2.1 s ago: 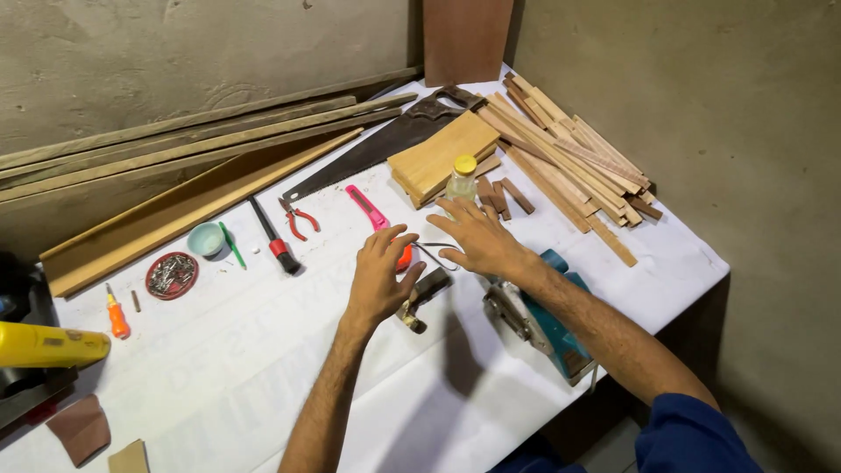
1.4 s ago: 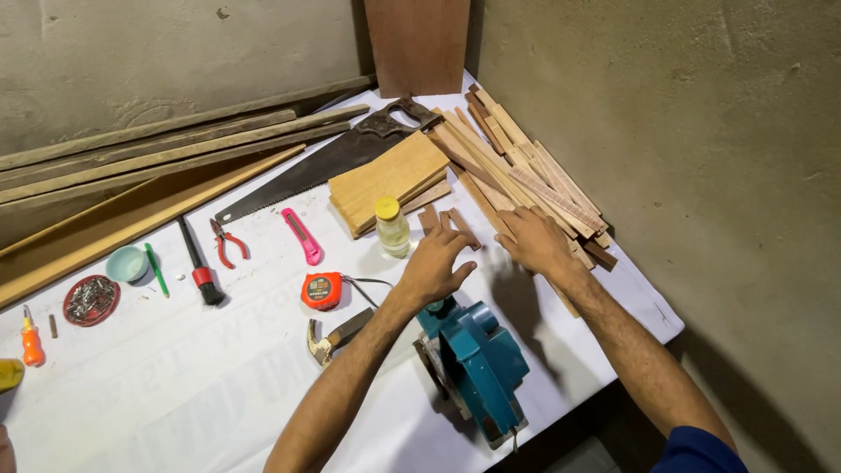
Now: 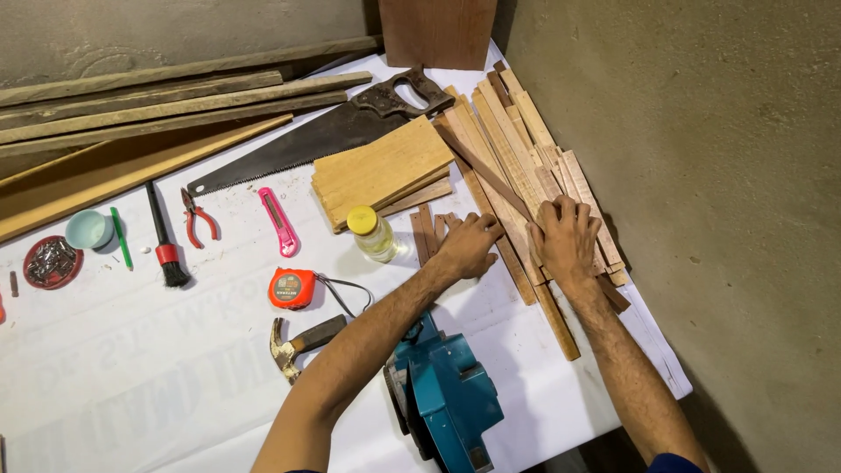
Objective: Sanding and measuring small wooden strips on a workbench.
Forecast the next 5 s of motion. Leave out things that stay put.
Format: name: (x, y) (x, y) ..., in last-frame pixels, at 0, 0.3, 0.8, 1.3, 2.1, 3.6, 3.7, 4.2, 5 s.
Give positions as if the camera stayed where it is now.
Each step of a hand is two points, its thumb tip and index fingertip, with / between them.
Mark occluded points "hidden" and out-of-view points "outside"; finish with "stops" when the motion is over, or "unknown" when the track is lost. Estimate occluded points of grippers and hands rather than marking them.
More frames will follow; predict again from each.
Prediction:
wide reddish-brown wooden board: (438, 24) (438, 24) (438, 24) (438, 24) outside outside outside (26, 204) (126, 384)
left hand: (493, 260)/(500, 230) (494, 257)/(501, 229) (505, 216)/(512, 187) (419, 44)/(415, 8) (388, 20)/outside (190, 10)/outside (138, 22)/outside outside (80, 395)/(47, 390)
right hand: (530, 227)/(543, 212) (532, 221)/(543, 211) (527, 187)/(537, 166) (448, 39)/outside (424, 24)/outside (287, 7)/outside (246, 19)/outside (125, 223)/(115, 125) (133, 395)/(158, 336)

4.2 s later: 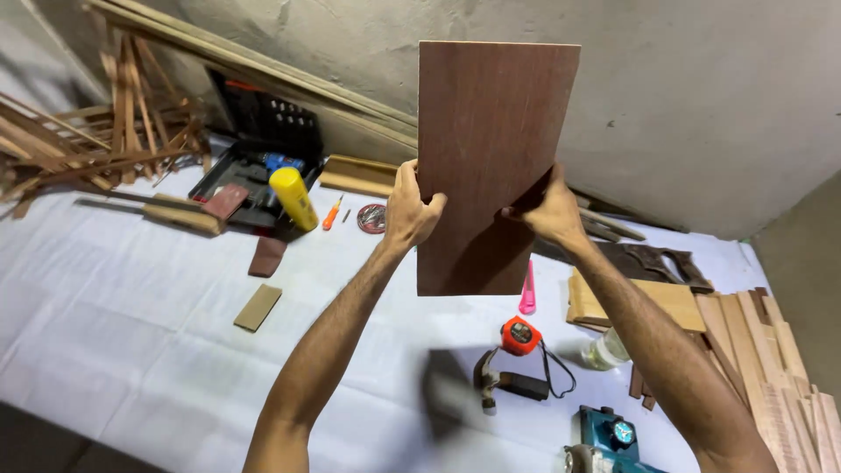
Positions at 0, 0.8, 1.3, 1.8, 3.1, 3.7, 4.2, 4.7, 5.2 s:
wide reddish-brown wooden board: (485, 173) (365, 304) (357, 321) (358, 318) (355, 312) (353, 306) (354, 314) (349, 301) (346, 302)
tan folded sandpaper: (258, 307) (258, 307) (258, 307) (258, 307) (258, 307) (258, 307) (258, 307) (258, 307) (250, 262)
left hand: (439, 193)/(419, 164) (342, 291)/(323, 274) (341, 303)/(326, 284) (342, 300)/(328, 282) (372, 279)/(368, 250) (369, 273)/(362, 245) (340, 284)/(318, 265) (310, 289)/(303, 274) (259, 270)/(250, 254)
right hand: (503, 213)/(547, 162) (380, 314)/(411, 289) (371, 331)/(408, 318) (376, 330)/(404, 326) (385, 294)/(420, 266) (383, 287)/(419, 262) (394, 276)/(414, 287) (367, 236)/(383, 248) (351, 235)/(365, 251)

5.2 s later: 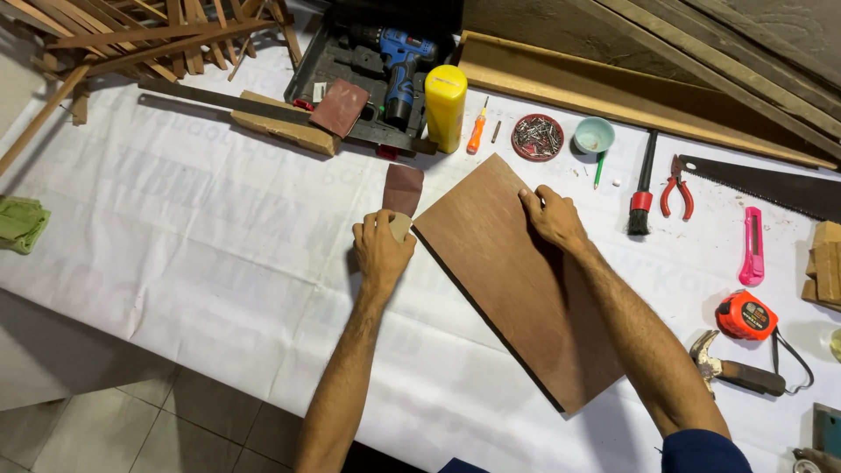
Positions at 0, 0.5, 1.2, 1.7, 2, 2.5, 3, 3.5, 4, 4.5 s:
wide reddish-brown wooden board: (520, 279) (533, 264) (522, 258) (520, 256) (520, 256) (522, 257) (523, 258) (523, 256) (521, 252) (525, 261)
tan folded sandpaper: (397, 229) (399, 192) (403, 197) (397, 200) (370, 190) (409, 176) (400, 182) (398, 186) (390, 199) (390, 199)
dark maroon sandpaper with gray back: (402, 189) (402, 189) (402, 189) (402, 189) (402, 189) (402, 189) (402, 189) (401, 174) stops
left hand: (407, 238)/(393, 216) (409, 195)/(400, 184) (394, 187)/(389, 181) (405, 214)/(392, 195) (382, 201)/(366, 185) (416, 190)/(406, 168) (414, 196)/(393, 169) (411, 193)/(392, 169) (461, 207)/(447, 181) (486, 218)/(464, 191)
right hand: (524, 190)/(532, 206) (501, 183)/(507, 191) (474, 193)/(483, 192) (472, 193)/(484, 193) (472, 193)/(484, 192) (474, 193)/(486, 198) (472, 197)/(487, 195) (473, 193)/(487, 190) (471, 194)/(485, 180) (597, 231)/(629, 221)

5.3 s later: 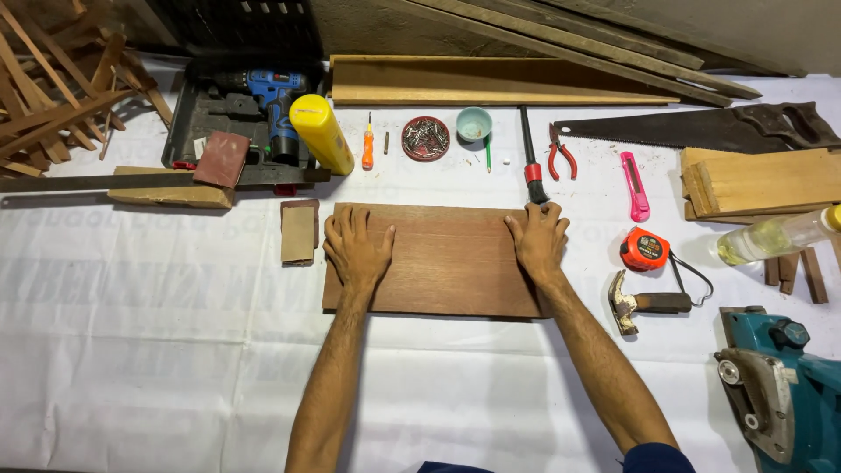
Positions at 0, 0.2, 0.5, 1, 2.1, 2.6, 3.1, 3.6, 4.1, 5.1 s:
thin light-brown wooden strip: hidden hidden hidden outside outside outside outside outside outside (537, 254)
left hand: (393, 231)/(365, 213) (393, 237)/(365, 219) (397, 239)/(370, 220) (524, 254)/(518, 233) outside outside outside outside outside (549, 270)/(536, 269)
right hand: (507, 221)/(529, 211) (507, 223)/(528, 210) (512, 225)/(533, 210) (583, 247)/(594, 222) outside outside outside outside outside (593, 281)/(589, 260)

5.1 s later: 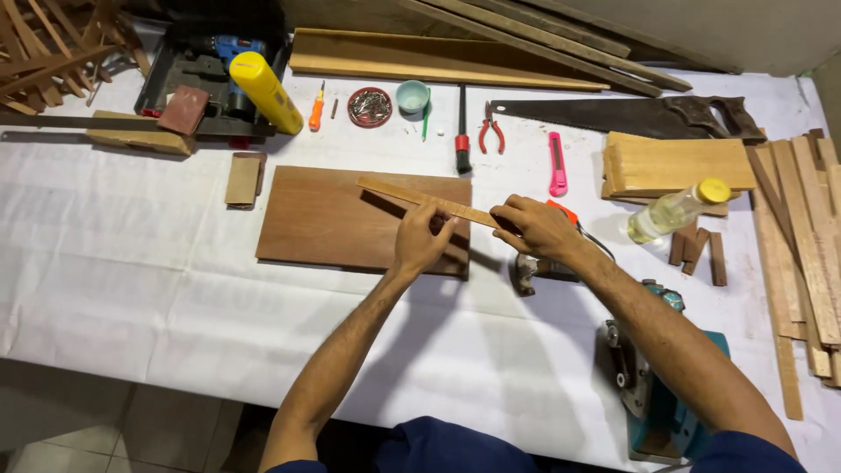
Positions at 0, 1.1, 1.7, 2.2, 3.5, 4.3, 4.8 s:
tan folded sandpaper: (242, 180) (242, 180) (237, 176) (216, 174) (218, 187) stops
dark maroon sandpaper with gray back: (255, 158) (255, 158) (262, 165) (259, 175) (313, 154) (458, 199) (434, 223)
thin light-brown wooden strip: (453, 209) (374, 207) (381, 210) (381, 210) (381, 210) (386, 222) (395, 221)
left hand: (457, 221)/(448, 220) (310, 198)/(305, 179) (234, 191)/(209, 168) (212, 188)/(195, 173) (278, 157)/(278, 148) (397, 231)/(397, 217) (400, 232)/(406, 218)
right hand: (495, 233)/(495, 215) (374, 202)/(373, 185) (271, 181)/(254, 165) (253, 176)/(230, 170) (311, 158)/(323, 157) (450, 208)/(443, 190) (414, 243)/(415, 218)

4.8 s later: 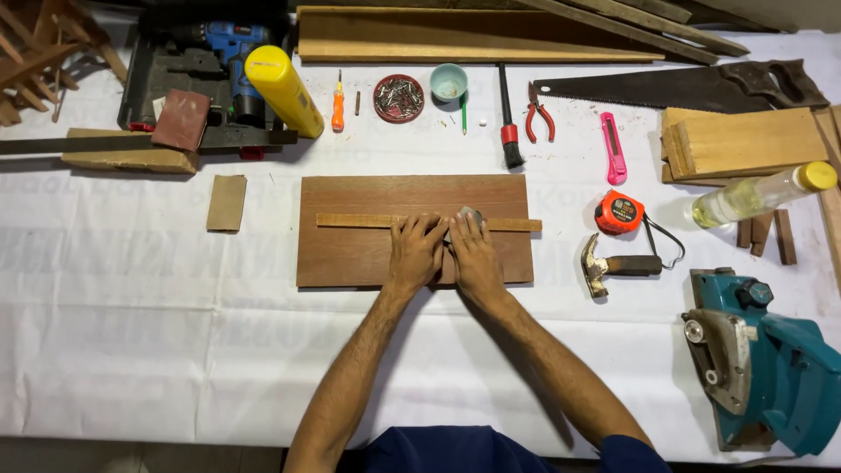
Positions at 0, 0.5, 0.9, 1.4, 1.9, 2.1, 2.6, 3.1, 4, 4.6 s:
dark maroon sandpaper with gray back: (469, 221) (516, 224) (477, 226) (517, 231) (457, 224) (488, 226) (474, 223) (403, 215) (356, 208) (309, 212)
thin light-brown wooden strip: (428, 223) (424, 224) (423, 224) (426, 225) (427, 225) (427, 224) (426, 221) (425, 218) (411, 217) (421, 218)
left hand: (441, 238)/(446, 221) (438, 243)/(439, 219) (438, 249)/(437, 220) (436, 252)/(435, 223) (437, 248)/(438, 221) (438, 249)/(440, 222) (438, 244)/(439, 219) (333, 230)/(331, 214) (320, 236)/(303, 208) (306, 237)/(282, 206)
right hand: (455, 247)/(453, 219) (499, 240)/(505, 216) (460, 238)/(469, 216) (505, 238)/(513, 218) (445, 244)/(447, 220) (477, 247)/(474, 222) (457, 243)/(456, 221) (395, 239)/(390, 215) (359, 238)/(351, 215) (327, 239)/(309, 222)

